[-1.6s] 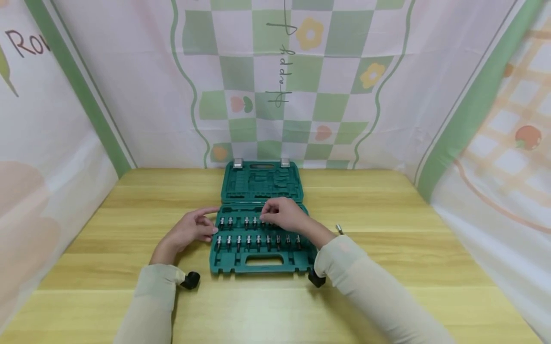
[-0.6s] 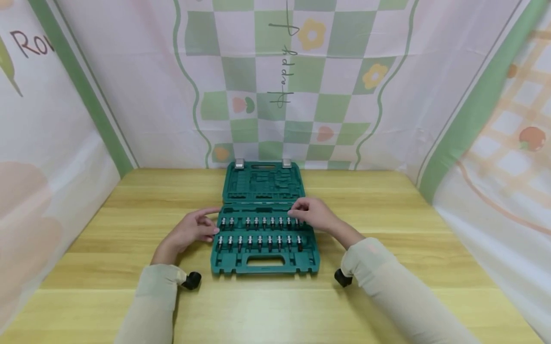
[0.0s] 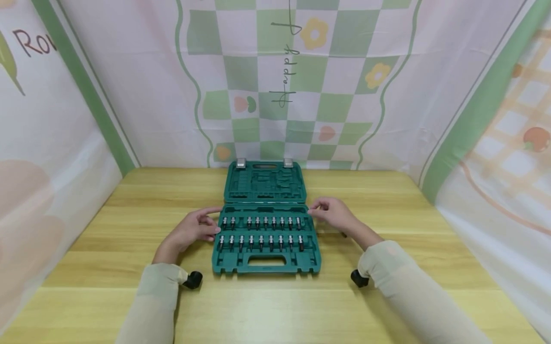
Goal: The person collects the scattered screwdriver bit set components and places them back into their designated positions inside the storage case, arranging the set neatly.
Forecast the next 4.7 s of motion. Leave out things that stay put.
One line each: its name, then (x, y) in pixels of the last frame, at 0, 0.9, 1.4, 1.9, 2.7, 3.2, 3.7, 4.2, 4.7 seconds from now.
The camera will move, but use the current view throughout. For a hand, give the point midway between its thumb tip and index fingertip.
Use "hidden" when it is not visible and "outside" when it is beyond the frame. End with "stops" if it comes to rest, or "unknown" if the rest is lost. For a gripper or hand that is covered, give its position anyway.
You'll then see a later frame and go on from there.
silver and black socket bit: (343, 234) (343, 234) (343, 231) (343, 231) (343, 222) (336, 210) (324, 203) (312, 202) (298, 204)
right hand: (320, 212) (338, 218) (345, 224) (349, 228) (351, 216) (347, 205) (335, 200) (323, 198) (310, 199)

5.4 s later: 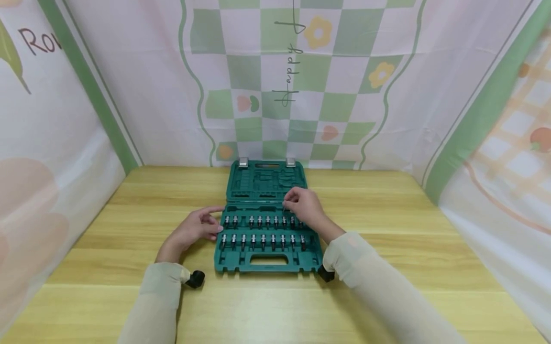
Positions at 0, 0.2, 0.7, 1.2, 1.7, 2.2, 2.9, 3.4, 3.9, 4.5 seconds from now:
silver and black socket bit: (285, 207) (280, 208) (269, 210) (256, 215) (245, 220) stops
right hand: (295, 202) (291, 203) (280, 205) (267, 210) (255, 215) (254, 217) (255, 218) (255, 219) (255, 221) (273, 210)

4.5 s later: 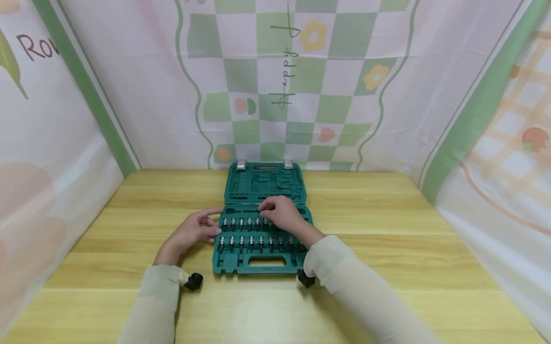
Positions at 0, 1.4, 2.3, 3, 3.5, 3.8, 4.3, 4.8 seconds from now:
green plastic tool case: (266, 220) (266, 220) (266, 218) (265, 211) (265, 208) stops
left hand: (233, 219) (239, 204) (241, 196) (236, 189) (233, 186) (233, 184) (234, 180) (233, 162)
right hand: (271, 212) (314, 197) (312, 191) (311, 180) (314, 174) (315, 171) (318, 164) (320, 153)

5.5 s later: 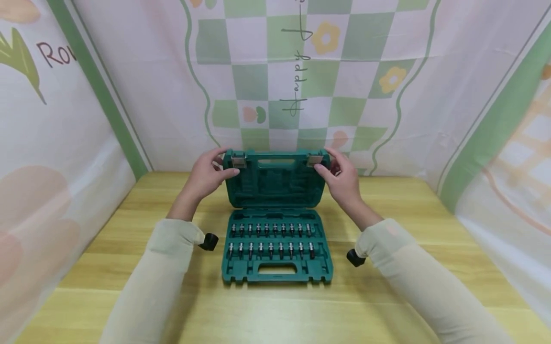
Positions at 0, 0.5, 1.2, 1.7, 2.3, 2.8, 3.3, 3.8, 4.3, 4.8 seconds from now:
green plastic tool case: (275, 217) (276, 221) (276, 225) (276, 228) (276, 229) (275, 223) (273, 214) (272, 211) stops
left hand: (246, 158) (249, 168) (249, 179) (249, 181) (249, 183) (249, 191) (249, 196) (248, 203) (248, 212) (249, 218)
right hand: (331, 156) (331, 165) (333, 177) (333, 180) (332, 184) (329, 190) (324, 195) (322, 204) (321, 214) (318, 221)

